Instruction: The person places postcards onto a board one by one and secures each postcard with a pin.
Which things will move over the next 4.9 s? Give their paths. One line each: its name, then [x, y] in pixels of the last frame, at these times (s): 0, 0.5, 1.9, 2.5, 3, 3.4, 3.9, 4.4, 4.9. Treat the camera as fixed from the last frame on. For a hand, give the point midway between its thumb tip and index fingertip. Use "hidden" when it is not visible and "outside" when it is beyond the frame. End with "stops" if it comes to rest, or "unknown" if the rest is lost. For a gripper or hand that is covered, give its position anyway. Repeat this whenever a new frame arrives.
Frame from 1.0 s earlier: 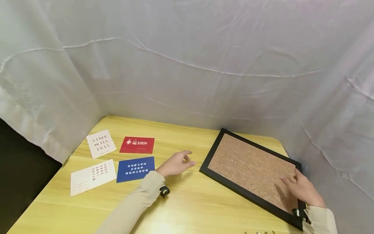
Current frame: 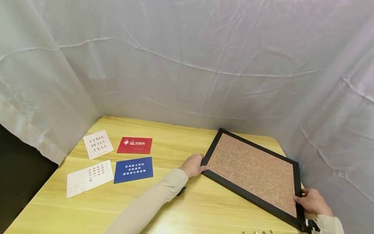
black-framed cork board: [252, 174] [251, 174] [220, 168] [209, 168] [203, 168] stops
left hand: [207, 163] [207, 165] [180, 180] [167, 186] [162, 184] [162, 185] [162, 184] stops
right hand: [298, 198] [298, 196] [265, 177] [253, 175] [248, 174] [248, 175] [248, 175] [247, 175] [248, 172]

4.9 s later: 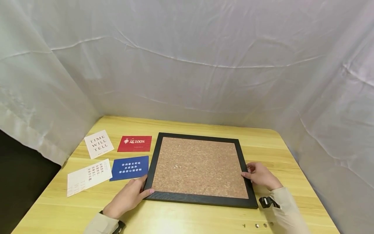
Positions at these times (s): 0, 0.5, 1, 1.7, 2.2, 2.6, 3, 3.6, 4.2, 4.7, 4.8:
left hand: [156, 182] [156, 183] [156, 183] [155, 182] [150, 177] [138, 153] [131, 139] [127, 135] [127, 142] [127, 146] [126, 146]
right hand: [244, 169] [245, 158] [244, 160] stops

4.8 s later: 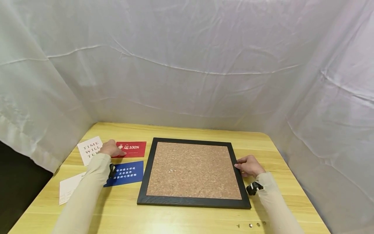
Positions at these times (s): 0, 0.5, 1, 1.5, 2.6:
red postcard: [129, 150] [128, 149] [126, 149] [125, 148] [141, 139]
left hand: [121, 151] [117, 149] [113, 146] [113, 144] [128, 135]

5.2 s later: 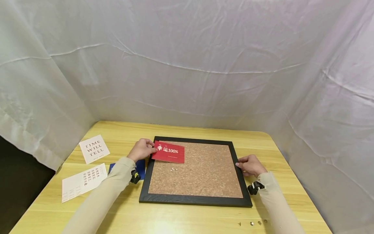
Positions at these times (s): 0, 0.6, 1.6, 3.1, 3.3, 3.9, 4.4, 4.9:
left hand: [157, 148] [159, 149] [161, 149] [162, 151] stops

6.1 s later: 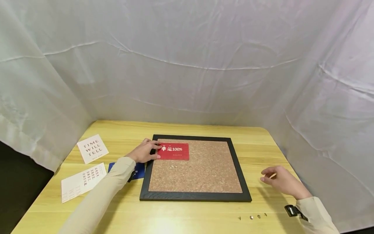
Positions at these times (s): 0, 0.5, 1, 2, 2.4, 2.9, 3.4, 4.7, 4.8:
small metal thumbtack: [265, 215] [265, 215] [265, 215] [265, 214] [266, 213] [258, 195] [252, 188] [230, 168] [228, 167]
right hand: [262, 176] [268, 198] [269, 215] [267, 215] [266, 212] [259, 197] [252, 189] [230, 170] [229, 168]

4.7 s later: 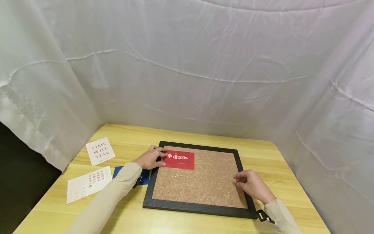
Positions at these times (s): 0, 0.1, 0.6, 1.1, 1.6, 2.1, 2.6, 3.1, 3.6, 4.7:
small metal thumbtack: [236, 180] [234, 179] [225, 170] [219, 162] [212, 156] [207, 154] [200, 153] [195, 153] [193, 153] [192, 154]
right hand: [236, 182] [235, 180] [227, 170] [220, 162] [214, 156] [208, 154] [203, 155] [200, 154] [196, 154] [196, 156]

